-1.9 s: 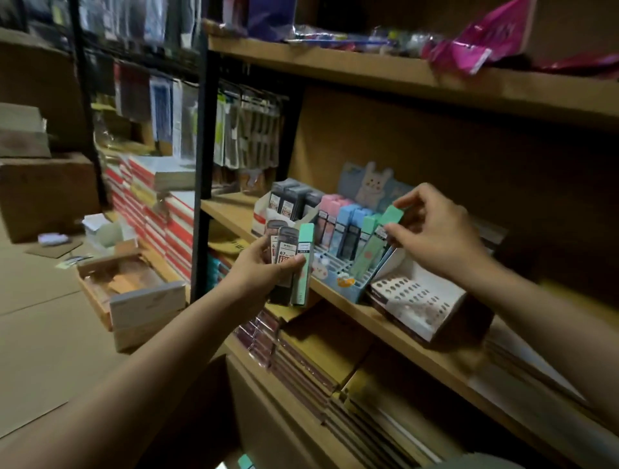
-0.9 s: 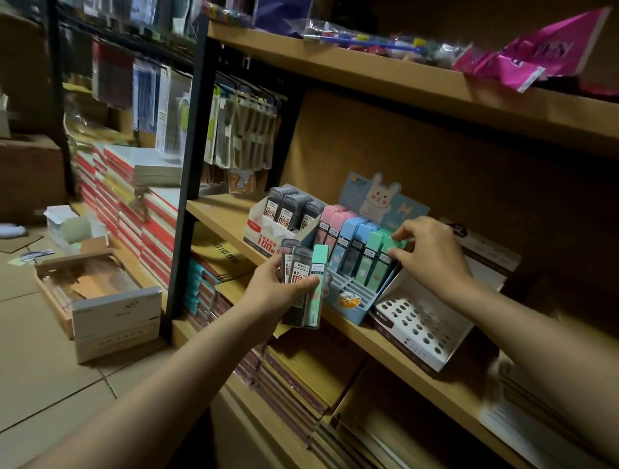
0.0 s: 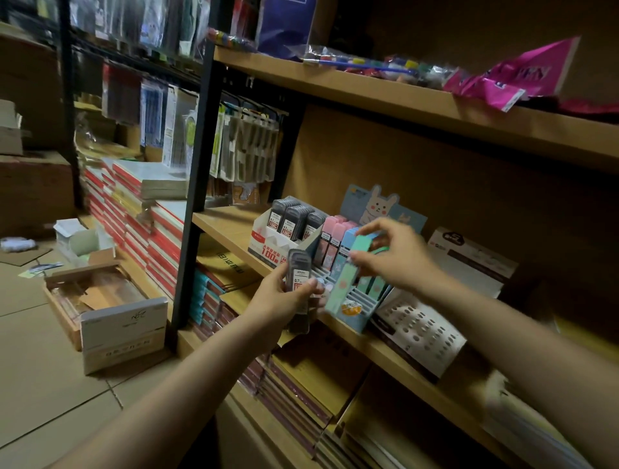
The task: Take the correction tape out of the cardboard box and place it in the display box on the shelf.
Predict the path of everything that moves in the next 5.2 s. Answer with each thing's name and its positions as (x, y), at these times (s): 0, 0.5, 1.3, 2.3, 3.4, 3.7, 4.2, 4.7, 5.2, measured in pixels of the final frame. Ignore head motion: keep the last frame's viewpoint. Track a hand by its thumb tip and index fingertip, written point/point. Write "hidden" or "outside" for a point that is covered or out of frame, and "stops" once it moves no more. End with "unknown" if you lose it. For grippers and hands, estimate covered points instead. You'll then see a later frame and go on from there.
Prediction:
mint green slim case: (348, 274) (372, 268) hidden (363, 270) (363, 270) (363, 270) hidden hidden hidden
bunch of black labelled cases: (299, 285) (297, 292) (308, 284) (314, 201) (306, 234) (305, 240) hidden hidden hidden
left hand: (315, 280)/(316, 270) (311, 294)/(315, 282) (315, 287)/(317, 266) (294, 264)/(285, 234) (300, 276)/(295, 237) (266, 332)/(272, 315) outside outside outside
right hand: (350, 257)/(356, 237) (371, 259)/(377, 239) (334, 250)/(335, 233) (321, 181)/(322, 177) (309, 217)/(312, 208) (305, 277)/(297, 272) outside/(249, 424) outside/(257, 414) outside/(221, 454)

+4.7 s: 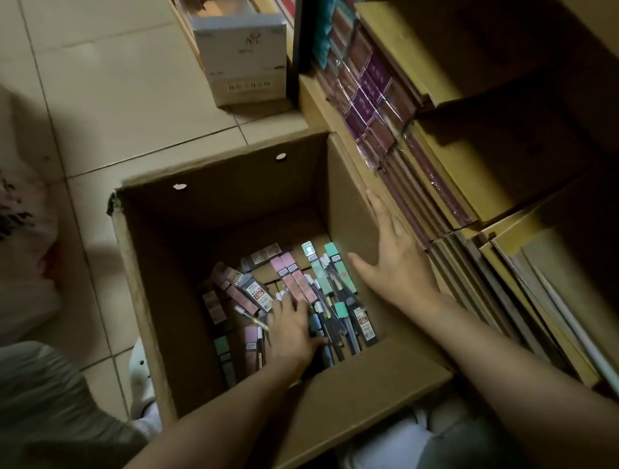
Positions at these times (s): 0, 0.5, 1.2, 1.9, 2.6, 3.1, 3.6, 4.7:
blue slim case: hidden (295, 303) (285, 309) (269, 304) (242, 296) (245, 299) (241, 305) outside
black labelled case: hidden hidden hidden (310, 283) (260, 286) (262, 291) (262, 296) outside
pink slim case: (288, 279) (288, 279) (288, 279) (288, 279) (285, 279) (286, 273) (300, 301) hidden
left hand: (329, 335)/(308, 303) (293, 292)/(286, 282) (282, 297)/(279, 289) (276, 291)/(273, 286) (251, 282)/(244, 275) (252, 286)/(243, 278) (251, 293)/(243, 284) outside
right hand: (349, 252)/(375, 185) (324, 261)/(323, 211) (309, 321)/(327, 280) (323, 293)/(322, 280) (276, 275)/(277, 247) (288, 278)/(279, 252) (304, 303)/(307, 299) unknown

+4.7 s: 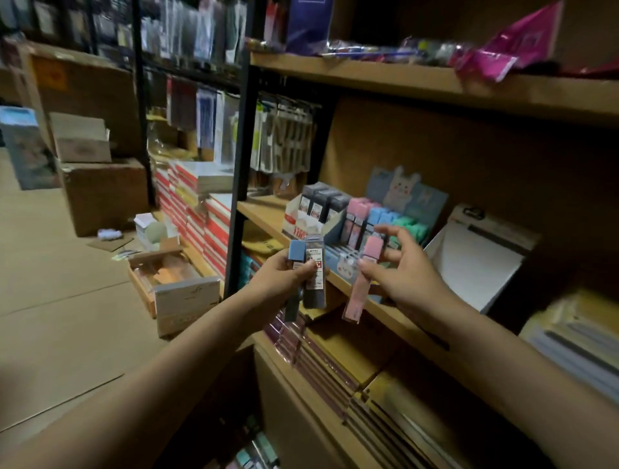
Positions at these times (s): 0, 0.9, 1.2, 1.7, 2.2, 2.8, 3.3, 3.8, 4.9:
blue slim case: (295, 278) (290, 254) (291, 253) (289, 251) (278, 250) (296, 250) (333, 247) (397, 220) (374, 237)
black labelled case: (314, 272) (309, 248) (310, 247) (309, 245) (336, 189) (333, 218) (329, 214) stops
pink slim case: (363, 279) (343, 218) stops
left hand: (312, 262)/(316, 253) (303, 238)/(306, 231) (304, 238)/(304, 230) (304, 236)/(307, 224) (286, 244)/(279, 224) (299, 247)/(297, 232) (335, 244)/(335, 232) (361, 265)/(357, 234) (355, 255)/(367, 214)
right hand: (359, 261)/(367, 231) (350, 198)/(351, 194) (344, 203)/(349, 204) (310, 208)/(311, 195) (339, 169)/(340, 161) (328, 204)/(334, 197) (337, 225)/(338, 214) (403, 198)/(411, 192) (378, 214)/(387, 209)

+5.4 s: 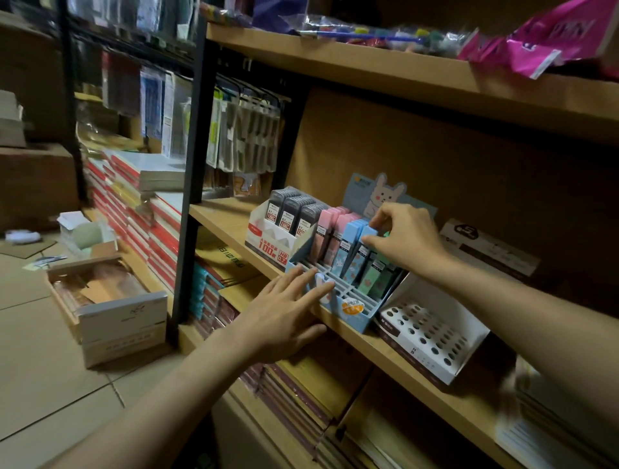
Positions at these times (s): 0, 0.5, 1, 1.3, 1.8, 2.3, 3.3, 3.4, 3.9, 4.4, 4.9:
left hand: (327, 324)/(334, 274) (308, 343)/(322, 288) outside outside outside outside outside outside outside outside outside
right hand: (362, 238)/(370, 230) (355, 236)/(355, 227) outside/(244, 424) outside/(258, 417) outside/(257, 417) outside outside outside outside outside outside

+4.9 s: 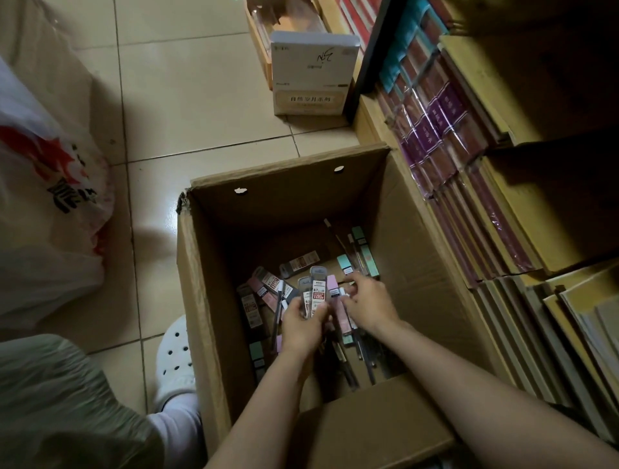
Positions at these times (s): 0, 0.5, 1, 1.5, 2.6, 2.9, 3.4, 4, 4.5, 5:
pink slim case: (339, 304) (338, 292) (443, 232) hidden outside outside outside outside outside hidden
black labelled case: (306, 300) (293, 291) (393, 191) hidden hidden hidden hidden hidden hidden hidden
black labelled case: (318, 293) (306, 290) (414, 201) hidden outside outside outside hidden outside outside
left hand: (322, 304)/(322, 296) (313, 298)/(311, 286) (409, 211)/(414, 207) outside outside outside outside outside outside outside
right hand: (341, 294)/(343, 279) (332, 287)/(336, 271) (448, 210)/(471, 173) unknown

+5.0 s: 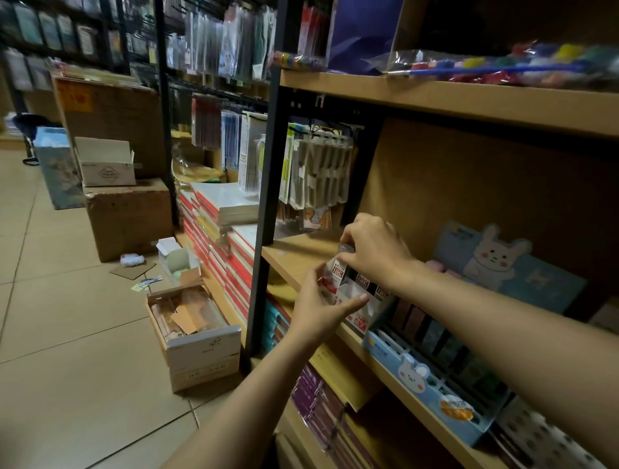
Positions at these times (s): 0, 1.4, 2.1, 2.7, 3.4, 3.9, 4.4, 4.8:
left hand: (369, 297)/(333, 261) outside outside outside outside outside outside outside
right hand: (336, 249)/(342, 241) outside outside outside outside outside outside outside

